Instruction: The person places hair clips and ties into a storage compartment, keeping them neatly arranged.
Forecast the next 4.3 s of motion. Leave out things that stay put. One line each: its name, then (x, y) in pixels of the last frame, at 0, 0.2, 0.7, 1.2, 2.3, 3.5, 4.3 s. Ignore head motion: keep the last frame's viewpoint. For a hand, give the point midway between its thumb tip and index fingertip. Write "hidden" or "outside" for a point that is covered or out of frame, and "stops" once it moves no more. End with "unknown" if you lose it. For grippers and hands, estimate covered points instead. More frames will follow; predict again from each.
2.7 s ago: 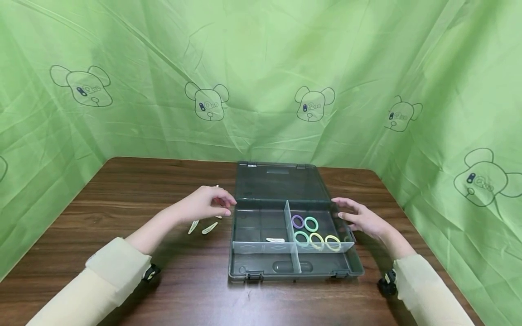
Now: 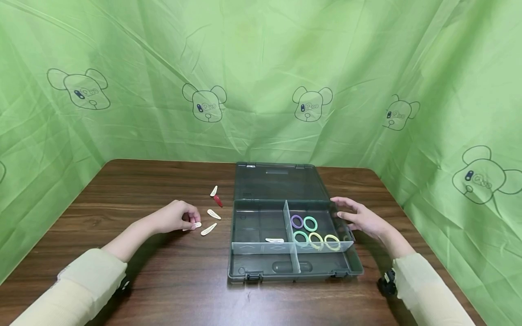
white hair clip: (193, 226) (192, 227) (195, 224) (203, 216) (238, 200) (273, 220) (275, 230)
left hand: (194, 228) (194, 228) (197, 225) (207, 216) (242, 200) (277, 222) (278, 233)

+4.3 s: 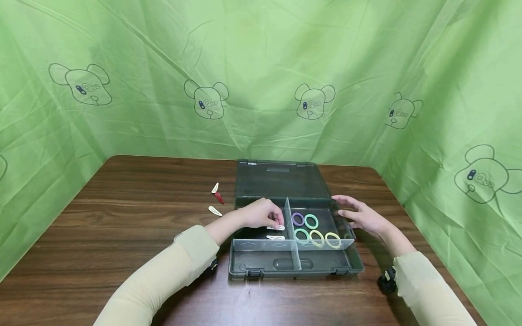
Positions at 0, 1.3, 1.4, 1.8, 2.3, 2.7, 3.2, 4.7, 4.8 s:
left hand: (280, 230) (277, 228) (276, 226) (269, 217) (257, 211) (246, 205) (231, 211) (211, 228) (211, 228)

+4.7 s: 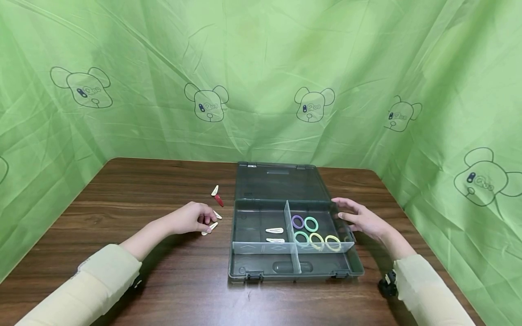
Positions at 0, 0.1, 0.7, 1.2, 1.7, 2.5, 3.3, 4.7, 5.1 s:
white hair clip: (210, 228) (210, 229) (212, 230) (212, 230) (214, 225) (231, 207) (256, 205) (273, 222) (273, 224)
left hand: (210, 230) (211, 230) (211, 232) (212, 233) (213, 226) (231, 209) (257, 205) (275, 225) (275, 226)

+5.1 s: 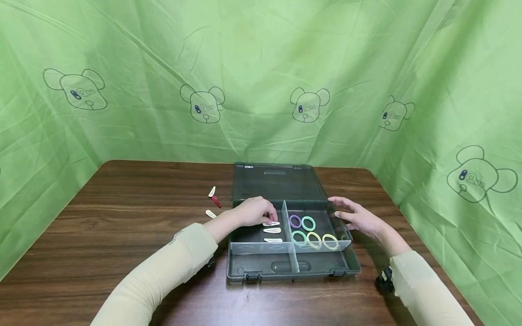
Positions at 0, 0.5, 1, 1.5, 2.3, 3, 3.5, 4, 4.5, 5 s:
left hand: (273, 226) (272, 224) (273, 223) (267, 219) (239, 211) (217, 213) (211, 216) (213, 217) stops

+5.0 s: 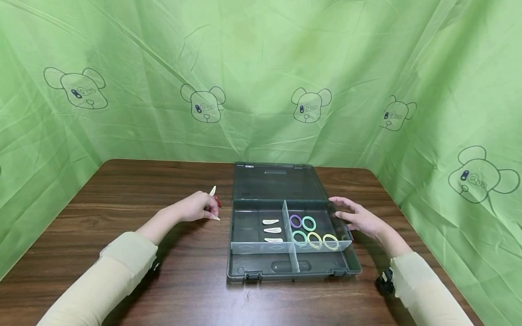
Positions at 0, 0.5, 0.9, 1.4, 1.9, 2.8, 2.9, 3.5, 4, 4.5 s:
white hair clip: (214, 216) (217, 214) (225, 208) (238, 210) (248, 221) (251, 237) stops
left hand: (212, 220) (216, 216) (224, 210) (237, 211) (249, 223) (252, 239) (251, 240) (251, 237) (249, 225) (238, 207)

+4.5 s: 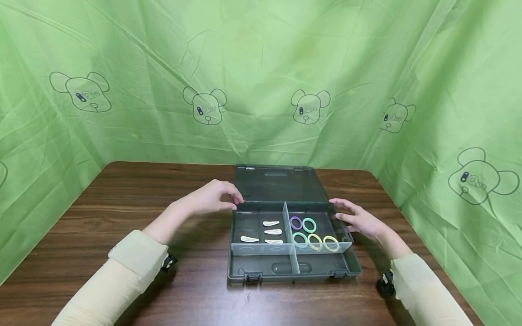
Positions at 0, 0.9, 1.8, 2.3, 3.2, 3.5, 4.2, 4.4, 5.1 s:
red hair clip: hidden hidden (219, 201) (218, 204) (224, 203) (231, 206) (251, 221) (249, 225) (250, 231)
left hand: (237, 207) (223, 202) (219, 206) (216, 209) (223, 208) (232, 210) (254, 224) (255, 227) (254, 233)

